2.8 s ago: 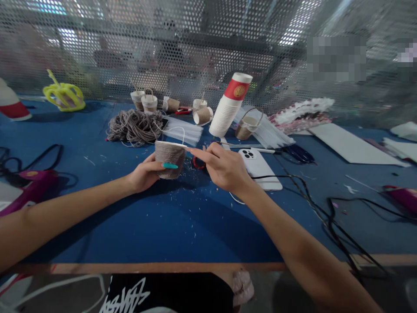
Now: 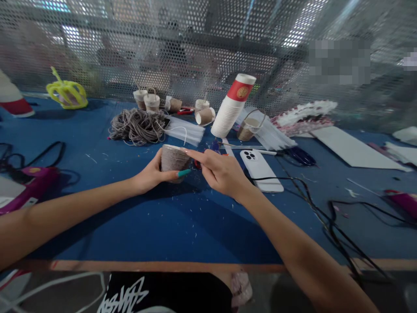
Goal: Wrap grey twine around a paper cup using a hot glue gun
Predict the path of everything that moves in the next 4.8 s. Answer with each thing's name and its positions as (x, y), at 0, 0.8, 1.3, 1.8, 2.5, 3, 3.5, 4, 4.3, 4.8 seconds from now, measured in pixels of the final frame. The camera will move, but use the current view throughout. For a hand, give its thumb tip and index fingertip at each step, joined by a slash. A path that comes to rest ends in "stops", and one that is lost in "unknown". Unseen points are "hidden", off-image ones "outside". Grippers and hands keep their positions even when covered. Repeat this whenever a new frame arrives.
right hand: (204, 162)/(185, 149) (204, 162)/(182, 147) (204, 161)/(181, 150) (208, 156)/(177, 153) (203, 164)/(179, 148) (204, 164)/(181, 150) (203, 165)/(182, 156) (205, 164)/(184, 159) (206, 163)/(186, 158) (207, 157)/(212, 144)

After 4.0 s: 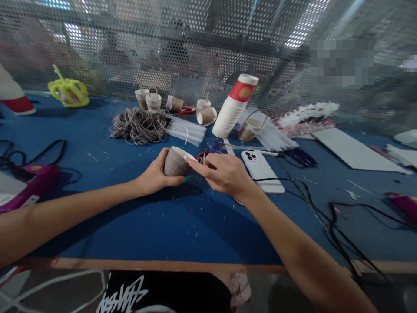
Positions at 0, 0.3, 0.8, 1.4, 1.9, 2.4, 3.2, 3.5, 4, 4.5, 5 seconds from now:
paper cup wrapped in grey twine: (178, 163) (178, 162) (177, 157) (169, 148) (179, 162) (180, 161) (175, 163) (173, 163) (174, 164) (170, 155) (171, 154)
blue hot glue gun: (217, 149) (217, 149) (217, 149) (217, 149) (217, 149) (217, 149) (217, 149) (217, 149) (222, 159) (236, 142) (222, 159)
left hand: (186, 178)/(178, 156) (185, 177)/(177, 155) (179, 170)/(176, 148) (160, 149)/(177, 147) (163, 162)/(182, 160) (170, 176)/(188, 160) (182, 182)/(182, 146) (169, 164)/(184, 153) (162, 160)/(186, 156) (177, 158)/(171, 145) (181, 163)/(173, 146)
right hand: (206, 164)/(186, 159) (208, 163)/(188, 158) (209, 157)/(214, 145) (217, 151)/(223, 168) (183, 175)/(198, 143) (180, 175)/(197, 146) (173, 183)/(195, 156) (193, 174)/(206, 133) (222, 166)/(227, 154) (228, 149)/(231, 152) (202, 168)/(208, 172)

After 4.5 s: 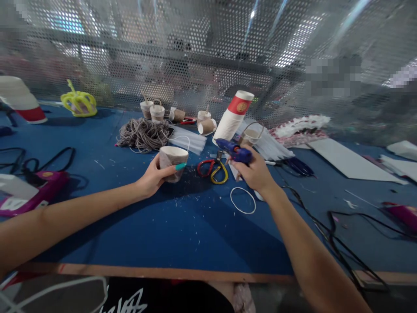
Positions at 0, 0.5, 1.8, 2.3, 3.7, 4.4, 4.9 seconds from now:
blue hot glue gun: (235, 152) (222, 168) (220, 168) (222, 167) (225, 164) (226, 163) (220, 163)
right hand: (228, 159)/(230, 161) (204, 177)/(210, 180) (206, 176)/(216, 186) (208, 175)/(217, 181) (212, 174)/(224, 187) (214, 174)/(225, 185) (209, 168)/(218, 169)

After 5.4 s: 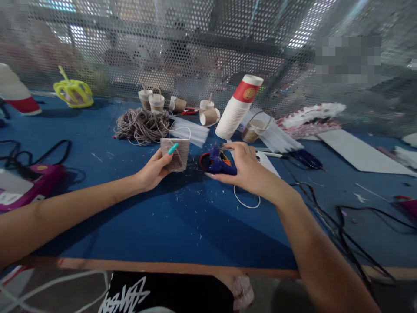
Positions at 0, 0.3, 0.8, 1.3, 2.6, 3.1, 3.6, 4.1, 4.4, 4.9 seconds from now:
paper cup wrapped in grey twine: (175, 155) (181, 157) (183, 161) (185, 163) stops
blue hot glue gun: (220, 163) (223, 153) stops
left hand: (176, 151)/(174, 148) (180, 161)/(180, 152) (181, 165)/(182, 153) (181, 168)/(186, 153) (173, 150)/(191, 156) (176, 154)/(191, 157) (177, 154)/(191, 157) (175, 157)/(191, 156) (175, 158)/(192, 155) (180, 167)/(190, 157)
right hand: (209, 174)/(220, 152) (194, 174)/(196, 172) (201, 171)/(199, 175) (210, 158)/(206, 166) (206, 161)/(203, 170) (205, 160)/(202, 168) (205, 159)/(203, 168) (203, 159)/(202, 168) (203, 159)/(202, 168) (205, 158)/(204, 164)

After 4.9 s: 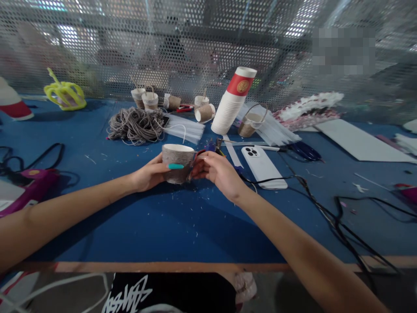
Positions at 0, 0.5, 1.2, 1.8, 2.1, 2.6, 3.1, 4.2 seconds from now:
right hand: (199, 154)/(198, 160) (202, 169)/(201, 158) (204, 171)/(197, 162) (210, 166)/(203, 158) (204, 166)/(194, 147) (203, 166)/(190, 145) (201, 168)/(191, 143) (200, 169)/(213, 139)

